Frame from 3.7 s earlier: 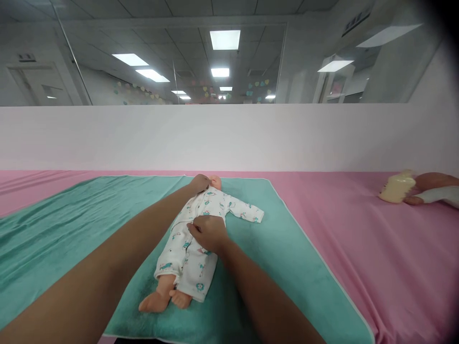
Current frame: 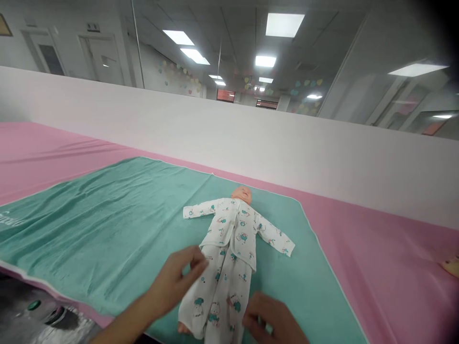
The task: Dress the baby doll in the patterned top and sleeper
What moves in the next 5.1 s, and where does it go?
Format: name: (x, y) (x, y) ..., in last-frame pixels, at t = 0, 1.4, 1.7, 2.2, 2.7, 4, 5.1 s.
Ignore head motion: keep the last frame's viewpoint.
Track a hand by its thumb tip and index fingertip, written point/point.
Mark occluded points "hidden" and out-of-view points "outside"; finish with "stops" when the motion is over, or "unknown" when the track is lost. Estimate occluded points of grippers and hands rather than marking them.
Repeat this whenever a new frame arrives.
left hand: (205, 265)/(200, 279) (237, 200)/(236, 202) (235, 198)/(235, 200) (242, 197)/(243, 199) (244, 198)/(241, 201) (241, 202)/(240, 198) (238, 202)/(242, 201)

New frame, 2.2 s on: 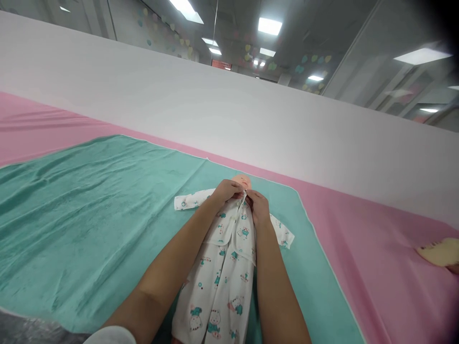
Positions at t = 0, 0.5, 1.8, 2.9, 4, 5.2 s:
right hand: (248, 191)/(246, 191) (247, 192)/(246, 192) (243, 198)/(247, 192) (242, 197)/(244, 192) (244, 193)/(246, 195) (237, 211)/(243, 215)

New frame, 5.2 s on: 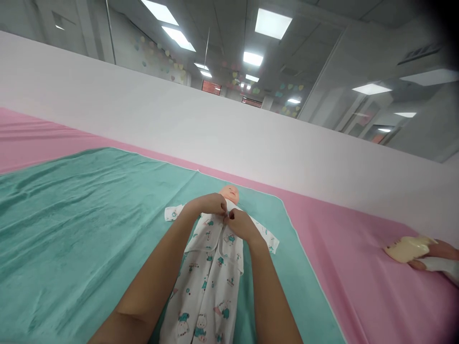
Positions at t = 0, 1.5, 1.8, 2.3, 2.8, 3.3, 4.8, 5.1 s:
right hand: (226, 218)/(231, 222) (231, 212)/(231, 216) (229, 214)/(231, 214) (227, 214)/(232, 213) (227, 215)/(232, 213) (227, 213)/(230, 212) (228, 229)/(228, 235) (228, 229)/(226, 234)

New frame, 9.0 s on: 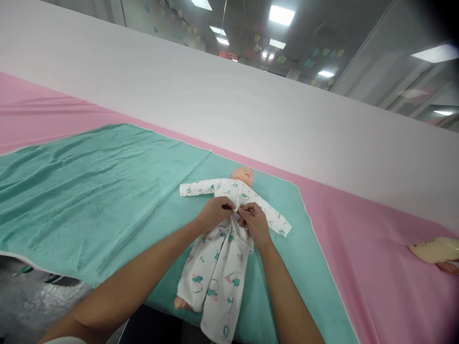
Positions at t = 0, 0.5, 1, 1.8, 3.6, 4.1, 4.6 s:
left hand: (229, 210)/(235, 211) (235, 209)/(234, 213) (232, 207)/(235, 204) (219, 231)/(224, 231) (176, 326)/(194, 319) (203, 207)/(207, 192) (192, 183)/(193, 182)
right hand: (240, 208)/(245, 211) (240, 209)/(244, 211) (239, 211)/(243, 211) (233, 237)/(231, 235) (217, 336)/(208, 322) (263, 235)/(267, 218) (276, 212)/(274, 204)

